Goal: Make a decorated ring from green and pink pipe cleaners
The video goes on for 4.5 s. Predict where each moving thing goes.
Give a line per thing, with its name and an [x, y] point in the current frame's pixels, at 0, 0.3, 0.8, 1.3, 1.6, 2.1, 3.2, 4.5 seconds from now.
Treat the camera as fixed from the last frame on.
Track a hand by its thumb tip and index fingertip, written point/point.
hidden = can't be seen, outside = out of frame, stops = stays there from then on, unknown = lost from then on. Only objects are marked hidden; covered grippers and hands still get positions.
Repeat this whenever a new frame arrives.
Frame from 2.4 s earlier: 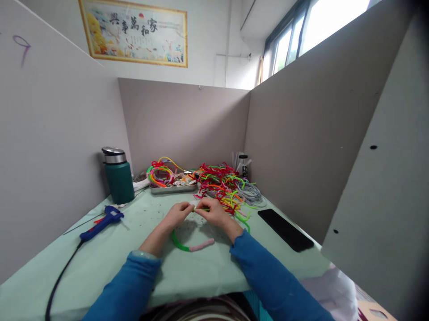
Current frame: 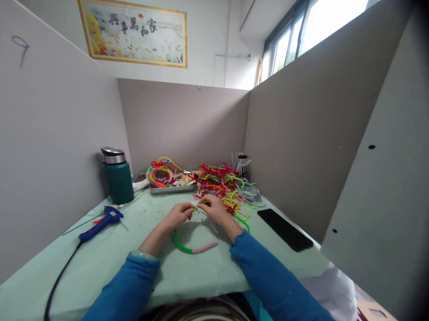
right hand: [199, 205]/[198, 205] [198, 206]/[198, 207] [195, 208]/[195, 211] [193, 213]/[194, 214] [200, 200]/[199, 207] [195, 212]/[195, 218] [195, 209]/[199, 212] [195, 209]/[194, 209]

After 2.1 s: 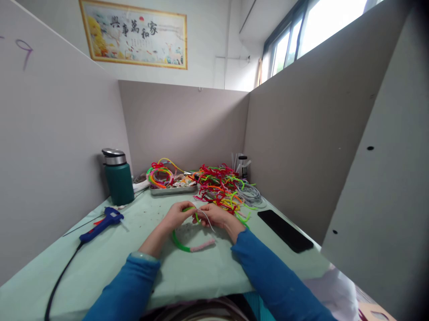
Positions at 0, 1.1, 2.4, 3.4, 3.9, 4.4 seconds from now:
right hand: [195, 213]/[196, 219] [195, 210]/[199, 213] [195, 210]/[194, 210] unknown

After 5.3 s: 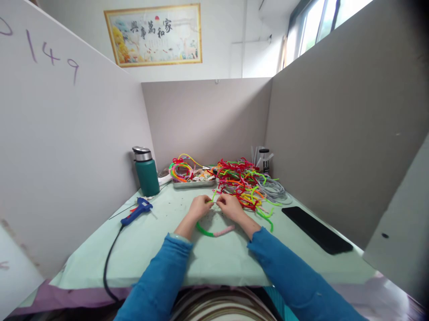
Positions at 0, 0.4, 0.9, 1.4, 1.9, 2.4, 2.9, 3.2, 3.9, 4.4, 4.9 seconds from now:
right hand: [218, 202]/[217, 204] [218, 198]/[218, 202] [218, 199]/[217, 203] [217, 204]/[215, 205] [219, 196]/[219, 204] [217, 198]/[214, 204] [217, 198]/[214, 199] [219, 198]/[215, 195] [218, 196]/[217, 194] [215, 201]/[215, 203] [215, 204]/[212, 205]

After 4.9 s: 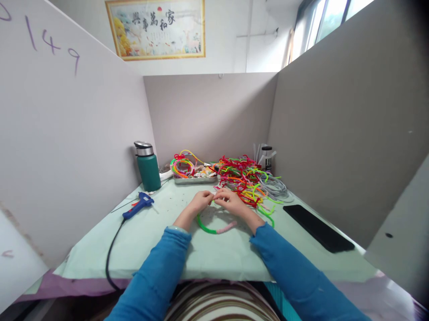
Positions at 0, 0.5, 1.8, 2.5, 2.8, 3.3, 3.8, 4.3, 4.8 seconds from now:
right hand: [216, 200]/[213, 201] [218, 199]/[218, 203] [218, 205]/[219, 204] [220, 202]/[222, 205] [219, 200]/[222, 204] [219, 198]/[221, 200] [219, 197]/[222, 200] [218, 202]/[219, 203] [217, 206]/[219, 207]

